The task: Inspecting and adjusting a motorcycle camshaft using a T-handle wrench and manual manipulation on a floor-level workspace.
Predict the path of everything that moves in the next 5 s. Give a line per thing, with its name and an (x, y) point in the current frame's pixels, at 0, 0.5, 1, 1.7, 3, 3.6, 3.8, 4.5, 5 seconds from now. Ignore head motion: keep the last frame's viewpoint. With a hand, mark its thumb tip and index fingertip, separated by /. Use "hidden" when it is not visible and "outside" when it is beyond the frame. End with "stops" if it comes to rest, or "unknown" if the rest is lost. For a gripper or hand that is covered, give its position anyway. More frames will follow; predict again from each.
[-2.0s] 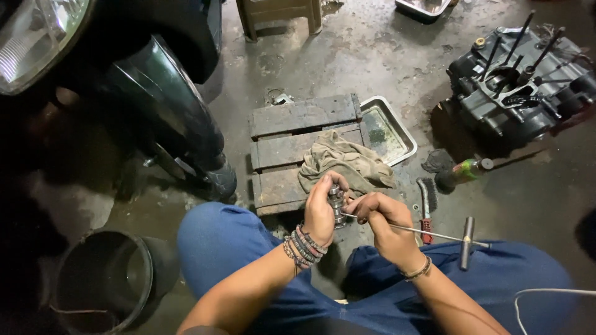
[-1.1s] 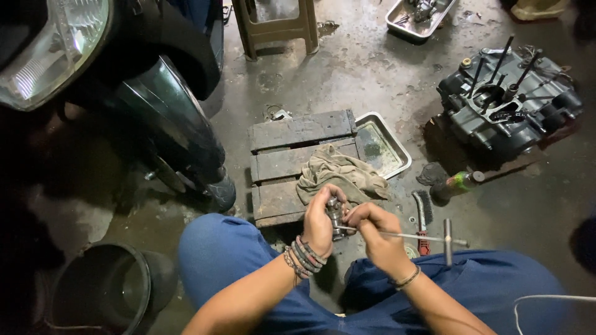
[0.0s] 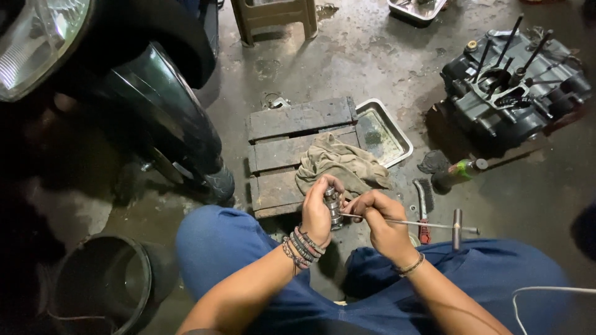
left hand: (321, 174)/(339, 188) (324, 174)/(340, 188) (326, 176)/(342, 189) (322, 173)/(340, 188) (324, 179)/(344, 191) (328, 173)/(350, 172) (326, 177)/(347, 176) (342, 179)/(359, 174) (335, 179)/(347, 175)
right hand: (364, 207)/(357, 217) (362, 207)/(353, 213) (362, 209)/(353, 216) (368, 206)/(365, 213) (366, 212)/(363, 221) (375, 208)/(373, 211) (373, 207)/(372, 210) (372, 206)/(364, 210) (368, 202)/(356, 207)

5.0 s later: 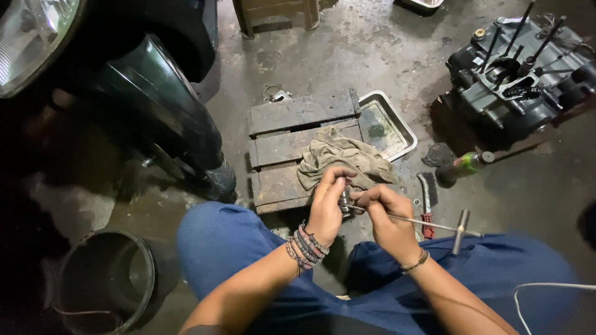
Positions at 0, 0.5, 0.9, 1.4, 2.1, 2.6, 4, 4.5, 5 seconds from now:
metal T-handle wrench: (417, 221) (422, 221) (420, 218) (422, 207) (420, 226) (422, 230) (418, 222) (420, 230) (423, 222)
left hand: (337, 176)/(349, 172) (332, 175)/(343, 171) (334, 179)/(345, 175) (352, 181)/(351, 156) (337, 180)/(352, 182) (332, 179)/(347, 181) (327, 175)/(345, 183) stops
right hand: (370, 200)/(358, 205) (371, 199)/(362, 205) (371, 202)/(359, 206) (378, 199)/(372, 198) (369, 211)/(361, 213) (373, 212)/(362, 213) (371, 212)/(365, 217) (372, 212)/(365, 215) (375, 211)/(372, 215)

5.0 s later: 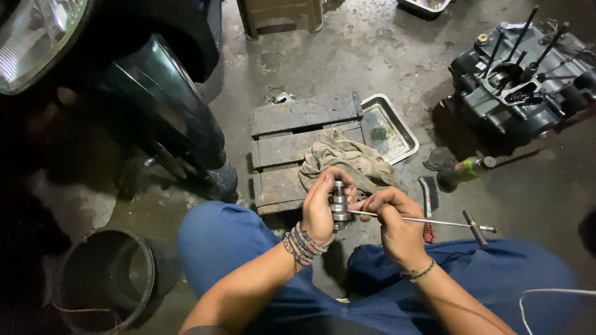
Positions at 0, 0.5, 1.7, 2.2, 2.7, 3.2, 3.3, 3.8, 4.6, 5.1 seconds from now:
metal T-handle wrench: (425, 221) (425, 222) (429, 222) (430, 219) (427, 218) (429, 222) (429, 219) (431, 219) (430, 235) (431, 240)
left hand: (328, 171)/(346, 180) (333, 173)/(350, 183) (314, 181)/(350, 185) (317, 176)/(350, 186) (337, 182)/(353, 191) (334, 180)/(350, 188) (332, 178)/(348, 186) (333, 181)/(350, 190) (330, 193)/(354, 197) (333, 198)/(356, 200)
right hand: (377, 209)/(374, 213) (375, 211)/(371, 214) (376, 212)/(371, 220) (375, 214)/(369, 219) (373, 213)/(365, 219) (376, 215)/(368, 222) (377, 213)/(370, 221) (378, 214)/(371, 218) (377, 222)/(371, 229) (374, 223)/(369, 234)

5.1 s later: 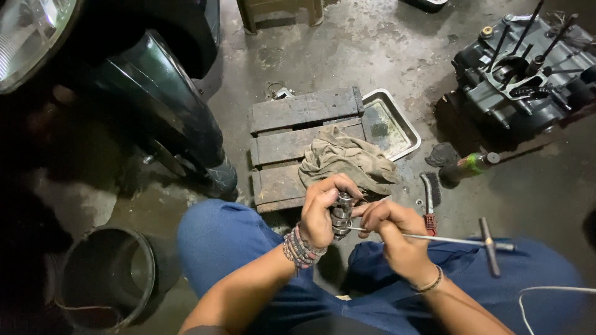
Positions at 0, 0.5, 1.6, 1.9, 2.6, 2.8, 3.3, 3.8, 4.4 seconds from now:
steel camshaft: (342, 214) (342, 210) (346, 209) (342, 212) (338, 211) (338, 211) (341, 211) (343, 208) (338, 201)
metal T-handle wrench: (434, 238) (425, 247) (420, 215) (428, 224) (429, 224) (428, 226) (429, 230) (423, 229) (417, 223)
left hand: (333, 197)/(356, 198) (333, 195)/(354, 192) (342, 178)/(356, 183) (322, 172)/(349, 191) (319, 167)/(342, 189) (318, 169)/(343, 190) (324, 177)/(348, 193) (324, 172)/(350, 189) (319, 162)/(345, 181)
right hand: (375, 222)/(370, 233) (365, 226)/(357, 230) (376, 208)/(372, 209) (372, 215)/(366, 217) (378, 215)/(370, 217) (377, 215)/(371, 218) (379, 219)/(369, 220) (366, 216)/(357, 221) (370, 205)/(357, 211)

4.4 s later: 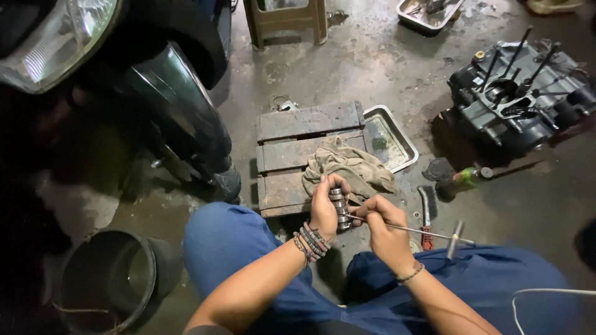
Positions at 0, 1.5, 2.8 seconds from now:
metal T-handle wrench: (413, 230) (404, 222) (416, 223)

